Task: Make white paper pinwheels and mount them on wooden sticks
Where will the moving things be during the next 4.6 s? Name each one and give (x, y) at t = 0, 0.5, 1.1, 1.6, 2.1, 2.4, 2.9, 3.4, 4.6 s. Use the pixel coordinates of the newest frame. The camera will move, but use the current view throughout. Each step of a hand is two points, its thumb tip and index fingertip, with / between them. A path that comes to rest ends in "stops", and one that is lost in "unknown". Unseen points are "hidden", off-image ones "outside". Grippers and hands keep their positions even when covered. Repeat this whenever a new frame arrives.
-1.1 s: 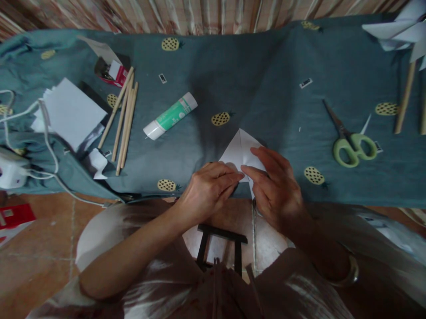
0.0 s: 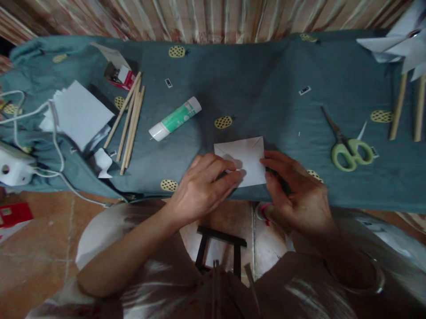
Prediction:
left hand: (235, 183)/(241, 176) (240, 188)/(243, 185) (237, 196)/(240, 192) (238, 196)/(243, 190) (238, 193)/(242, 189) (238, 191)/(241, 187) (238, 190)/(242, 186) (237, 189)/(242, 186) (224, 172)/(228, 169)
right hand: (269, 178)/(258, 165) (268, 183)/(253, 172) (253, 186)/(251, 188) (251, 181)/(250, 184) (250, 183)/(249, 183) (250, 183)/(247, 182) (250, 183)/(243, 178) (253, 184)/(239, 175) (270, 173)/(258, 154)

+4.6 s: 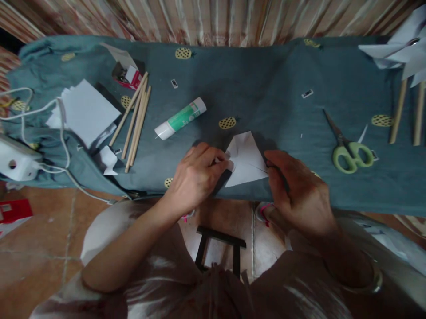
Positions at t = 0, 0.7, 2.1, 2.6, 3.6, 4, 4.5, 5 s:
left hand: (228, 171)/(231, 169) (243, 185)/(242, 182) (241, 194)/(249, 184) (243, 194)/(245, 187) stops
right hand: (272, 173)/(261, 154) (276, 181)/(256, 171) (253, 177)/(250, 178) (250, 175)/(250, 177) (249, 174)/(250, 178) (249, 172)/(249, 177) (248, 173)/(249, 176) (248, 174)/(248, 173)

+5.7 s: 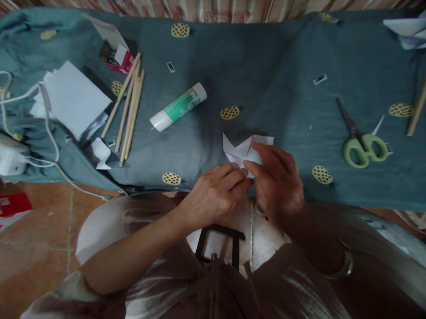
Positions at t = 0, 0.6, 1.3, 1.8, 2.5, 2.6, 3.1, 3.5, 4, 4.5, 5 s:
left hand: (247, 188)/(248, 185) (247, 187)/(251, 181) (251, 183)/(249, 175) (249, 181)/(246, 178) (247, 188)/(245, 185) (247, 189)/(247, 184) stops
right hand: (254, 172)/(243, 166) (266, 171)/(249, 163) (273, 164)/(268, 148) (278, 165)/(273, 155) (259, 172)/(255, 173) (258, 171)/(251, 172) (255, 168)/(251, 171) (255, 167)/(253, 170) (254, 167)/(254, 166) (254, 169)/(253, 168) (257, 172)/(245, 168)

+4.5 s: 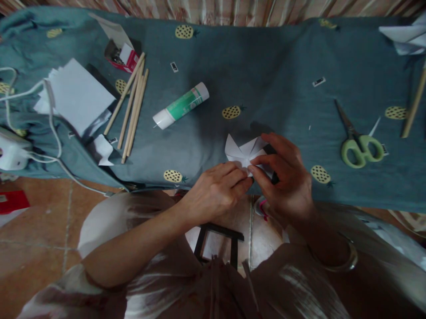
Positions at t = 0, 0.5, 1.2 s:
right hand: (254, 167)/(253, 166) (257, 171)/(245, 166) (256, 170)/(243, 166)

